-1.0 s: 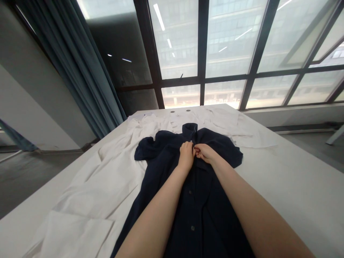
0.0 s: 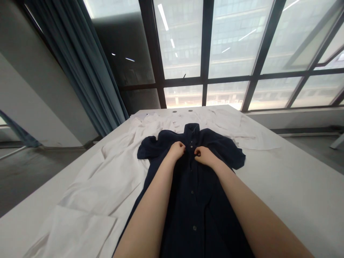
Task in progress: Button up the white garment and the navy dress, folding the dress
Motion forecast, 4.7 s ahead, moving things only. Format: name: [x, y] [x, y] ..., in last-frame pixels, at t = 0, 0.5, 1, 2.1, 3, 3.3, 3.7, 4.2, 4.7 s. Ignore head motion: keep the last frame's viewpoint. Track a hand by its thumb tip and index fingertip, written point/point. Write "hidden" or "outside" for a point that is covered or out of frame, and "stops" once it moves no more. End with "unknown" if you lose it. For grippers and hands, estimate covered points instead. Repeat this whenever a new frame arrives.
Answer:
navy button-up dress: [192, 183] [193, 183] [193, 192] stops
left hand: [186, 149]/[187, 149] [194, 159]/[195, 159] [196, 161]/[197, 162] [196, 167]/[197, 166] [195, 168]/[196, 170] [195, 167]/[196, 168] [195, 168]/[196, 170] [196, 168]/[195, 172] [190, 165]/[193, 162]
right hand: [196, 158]/[195, 155] [204, 155]/[204, 155] [203, 160]/[202, 156] [202, 168]/[201, 165] [199, 170]/[198, 170] [200, 169]/[199, 171] [200, 167]/[199, 170] [200, 170]/[199, 173] [203, 162]/[202, 166]

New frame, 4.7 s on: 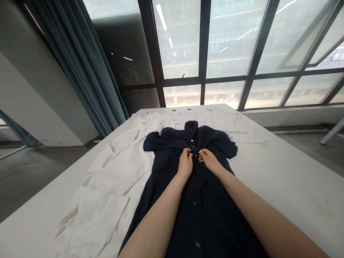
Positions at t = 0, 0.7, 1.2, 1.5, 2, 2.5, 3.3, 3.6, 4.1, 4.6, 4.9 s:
left hand: [190, 154]/[192, 152] [191, 161]/[194, 162] [194, 161]/[196, 160] [197, 159]/[197, 160] [196, 159]/[197, 158] [198, 155]/[196, 159] [194, 155]/[194, 157] [195, 156]/[194, 155] [198, 155]/[194, 152] [197, 154]/[196, 150] [195, 154]/[196, 156]
right hand: [201, 152]/[200, 155] [205, 158]/[204, 159] [199, 157]/[202, 154] [198, 158]/[201, 155] [201, 159]/[201, 150] [200, 159]/[198, 153] [198, 158]/[197, 157] [198, 156]/[198, 157] stops

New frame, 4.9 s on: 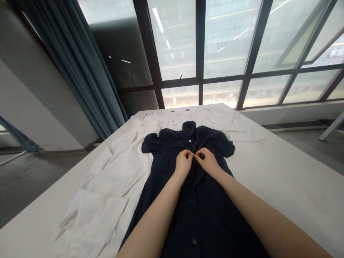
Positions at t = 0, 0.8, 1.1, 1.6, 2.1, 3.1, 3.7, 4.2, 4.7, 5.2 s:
navy button-up dress: [191, 176] [192, 176] [192, 176] [192, 176] [192, 183] stops
left hand: [192, 154]/[193, 155] [193, 156]/[193, 157] [194, 157]/[195, 158] [189, 155]/[189, 153] [191, 178]/[192, 179] [188, 156]/[189, 156] [193, 166]/[193, 166] stops
right hand: [197, 155]/[196, 157] [197, 155]/[196, 156] [199, 156]/[198, 158] [197, 155]/[198, 158] [206, 173]/[208, 173] [201, 161]/[201, 162] [202, 164]/[201, 161] [199, 164]/[199, 165] [199, 166]/[198, 164] [198, 167]/[196, 166]

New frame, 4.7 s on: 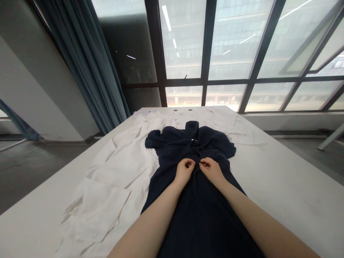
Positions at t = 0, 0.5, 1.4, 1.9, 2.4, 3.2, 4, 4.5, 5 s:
left hand: [194, 163]/[195, 164] [194, 163]/[195, 164] [195, 165]/[196, 166] [196, 164]/[197, 166] [194, 162]/[195, 164] [195, 164]/[195, 164] [195, 165]/[195, 167] [185, 157]/[185, 158] [190, 171]/[193, 172]
right hand: [201, 164]/[199, 163] [200, 165]/[198, 164] [198, 165]/[197, 166] [198, 166]/[198, 166] [198, 165]/[196, 164] [198, 165]/[197, 164] [200, 164]/[197, 165] [203, 158]/[201, 163] [195, 171]/[199, 172]

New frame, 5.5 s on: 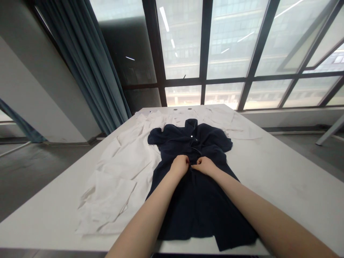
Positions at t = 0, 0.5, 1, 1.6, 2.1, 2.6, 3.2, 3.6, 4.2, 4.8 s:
left hand: [186, 163]/[190, 163] [191, 165]/[194, 165] [191, 165]/[194, 166] [191, 166]/[194, 166] [192, 166]/[195, 167] stops
right hand: [194, 165]/[199, 167] [204, 161]/[206, 164] [202, 170]/[204, 164] [204, 170]/[203, 163] [203, 168]/[202, 165] [201, 168]/[203, 166] [202, 166]/[202, 164] [205, 170]/[203, 165] [202, 169]/[204, 165] [204, 168]/[200, 166]

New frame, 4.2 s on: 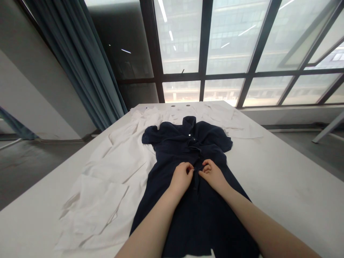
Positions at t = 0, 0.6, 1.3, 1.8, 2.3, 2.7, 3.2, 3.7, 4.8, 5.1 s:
left hand: [191, 170]/[194, 171] [192, 169]/[194, 170] [193, 169]/[195, 170] [195, 169]/[196, 169] [197, 168]/[197, 169] [196, 167]/[196, 166] [194, 167]/[196, 167] [195, 166]/[196, 167] [196, 165]/[191, 165] [197, 166]/[189, 166]
right hand: [200, 172]/[203, 168] [203, 170]/[198, 168] stops

